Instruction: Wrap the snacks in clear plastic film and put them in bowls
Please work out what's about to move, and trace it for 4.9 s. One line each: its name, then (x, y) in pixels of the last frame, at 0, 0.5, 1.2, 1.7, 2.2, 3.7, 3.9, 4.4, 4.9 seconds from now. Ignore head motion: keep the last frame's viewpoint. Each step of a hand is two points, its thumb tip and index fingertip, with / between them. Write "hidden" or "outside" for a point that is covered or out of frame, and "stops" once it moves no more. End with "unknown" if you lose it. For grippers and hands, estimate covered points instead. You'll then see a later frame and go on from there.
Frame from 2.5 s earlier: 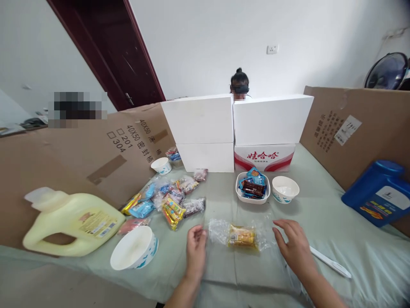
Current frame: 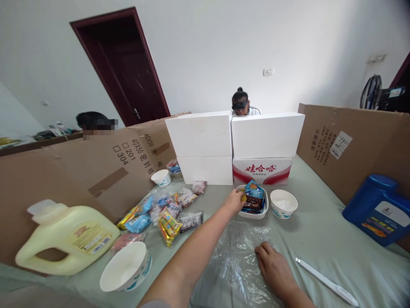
clear plastic film sheet: (236, 265) (239, 270) (240, 267) (241, 283) (247, 285) (245, 271) (246, 272) (243, 263) (248, 262)
left hand: (244, 200)/(242, 196) (238, 201)/(236, 197) (233, 245)/(236, 236) (232, 260)/(235, 241) (248, 261)/(250, 239) (209, 285)/(213, 258) (212, 285)/(211, 282) (213, 261)/(213, 264) (225, 253)/(231, 247)
right hand: (260, 254)/(255, 256) (260, 253)/(256, 251) (246, 247)/(245, 234) (248, 264)/(248, 242) (255, 251)/(252, 239) outside/(272, 281) outside/(274, 292) (278, 286)/(273, 284) (271, 256)/(272, 246)

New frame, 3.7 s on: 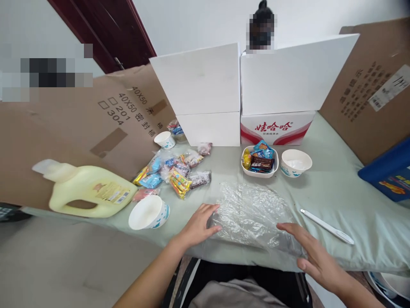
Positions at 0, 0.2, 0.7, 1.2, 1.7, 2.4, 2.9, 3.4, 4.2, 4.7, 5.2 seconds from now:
clear plastic film sheet: (253, 218) (253, 219) (252, 213) (255, 212) (252, 215) (252, 212) (255, 212) (259, 220) (256, 220) (259, 211) (257, 207)
left hand: (220, 227)/(223, 208) (222, 227)/(222, 224) (223, 211)/(223, 213) (234, 205)/(239, 200) (226, 196)/(225, 191) (224, 186)/(221, 189) (222, 189)/(229, 187) (247, 230)/(252, 209) (217, 233)/(228, 228) (224, 209)/(229, 211) (230, 194)/(231, 193)
right hand: (292, 261)/(278, 226) (284, 267)/(277, 233) (284, 230)/(278, 228) (278, 208)/(279, 200) (277, 211)/(279, 203) (281, 212)/(278, 209) (282, 210)/(277, 208) (279, 205)/(276, 201) (287, 252)/(281, 240) (294, 227)/(289, 225) (288, 206)/(287, 202)

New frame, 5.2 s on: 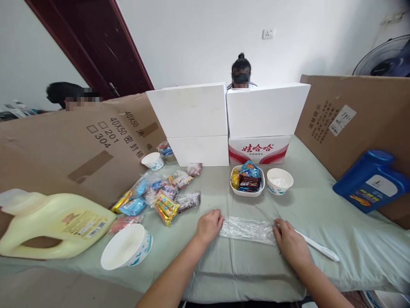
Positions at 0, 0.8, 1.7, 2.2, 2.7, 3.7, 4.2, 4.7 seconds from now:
clear plastic film sheet: (247, 230) (253, 225) (259, 243) (253, 238) (254, 235) (259, 247) (257, 238) (255, 229)
left hand: (220, 217)/(221, 216) (242, 243)/(240, 221) (251, 252)/(260, 242) (243, 251)/(251, 253) (249, 239)/(250, 240) (260, 254)/(264, 236) (253, 243)/(261, 240) (259, 246)/(259, 245)
right hand: (277, 227)/(276, 222) (262, 237)/(268, 216) (284, 263)/(278, 264) (248, 218)/(247, 219) (258, 216)/(256, 211) (270, 275)/(260, 268) (263, 238)/(261, 240) (260, 226)/(261, 231)

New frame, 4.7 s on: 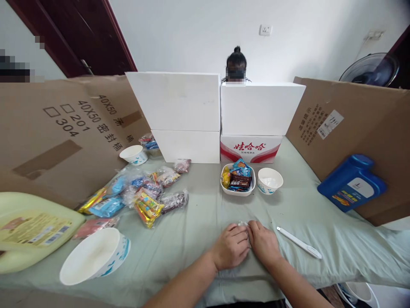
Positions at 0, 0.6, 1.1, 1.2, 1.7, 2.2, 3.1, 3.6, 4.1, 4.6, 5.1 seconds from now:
clear plastic film sheet: (245, 229) (242, 235) (264, 207) (272, 182) hidden hidden hidden hidden hidden hidden hidden
dark brown snack bar: (174, 201) (174, 201) (174, 201) (174, 201) (174, 201) (178, 201) (201, 200) (242, 232) (244, 232) (228, 238) (231, 235)
clear plastic film sheet: (175, 200) (175, 200) (175, 200) (175, 200) (175, 200) (179, 200) (202, 199) (244, 232) (245, 233) (233, 236) (231, 233)
white utility knife: (299, 243) (299, 243) (299, 243) (299, 243) (299, 243) (299, 243) (299, 241) (285, 238) (292, 240) (303, 245) (303, 245)
left hand: (248, 247)/(248, 246) (233, 237)/(240, 234) (231, 233)/(239, 231) (232, 232)/(238, 231) (234, 233)/(237, 229) (179, 209)/(179, 197) (200, 211)/(203, 201) (236, 238)/(244, 234) (236, 240)/(234, 220) (212, 233)/(209, 233) (223, 248)/(226, 238)
right hand: (249, 226)/(250, 230) (238, 258)/(239, 227) (268, 212)/(258, 207) (273, 190)/(266, 184) (271, 206)/(271, 203) (285, 247)/(285, 238) (287, 244)/(286, 238) (281, 238)/(272, 230) (290, 241)/(278, 234) (258, 235)/(253, 230) (243, 249)/(235, 244)

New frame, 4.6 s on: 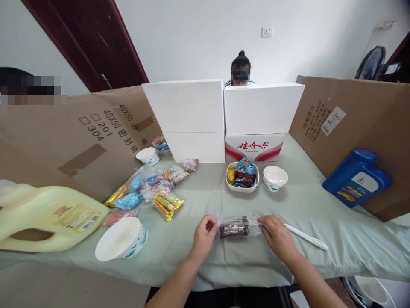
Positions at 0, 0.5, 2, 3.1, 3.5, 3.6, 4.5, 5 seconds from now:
dark brown snack bar: (234, 228) (236, 226) (230, 226) (248, 177) (253, 177) (249, 176) stops
clear plastic film sheet: (238, 227) (236, 223) (229, 216) (221, 230) (226, 233) (221, 237) (235, 236) (233, 224)
left hand: (219, 223)/(216, 224) (228, 236)/(232, 228) (221, 240)/(226, 227) (245, 187)/(248, 174) (250, 184)/(252, 176) (248, 195)/(250, 191) (197, 270)/(206, 271) (205, 219)/(204, 207)
right hand: (261, 226)/(257, 222) (247, 237)/(240, 233) (236, 242)/(233, 228) (241, 215)/(236, 216) (240, 216)/(235, 211) (237, 219)/(234, 207) (267, 276)/(257, 265) (262, 220)/(261, 213)

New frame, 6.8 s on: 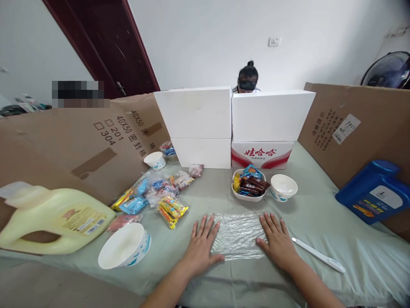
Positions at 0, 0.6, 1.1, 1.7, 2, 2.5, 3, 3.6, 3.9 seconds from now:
clear plastic film sheet: (238, 235) (247, 256) (247, 243) (243, 242) (255, 248) (262, 256) (254, 244) (255, 237) (253, 251)
left hand: (224, 259)/(221, 224) (206, 263)/(212, 266) (215, 228)/(216, 228) (235, 250)/(231, 228) (238, 245)/(240, 236) (258, 261)/(263, 251) (245, 261)/(251, 264) (253, 259)/(253, 262) (249, 235)/(256, 238)
right hand: (257, 238)/(259, 217) (284, 288)/(276, 278) (281, 244)/(280, 240) (253, 285)/(253, 247) (281, 292)/(280, 269) (289, 302)/(277, 298) (248, 223)/(246, 223) (256, 215)/(255, 210) (254, 246)/(250, 238)

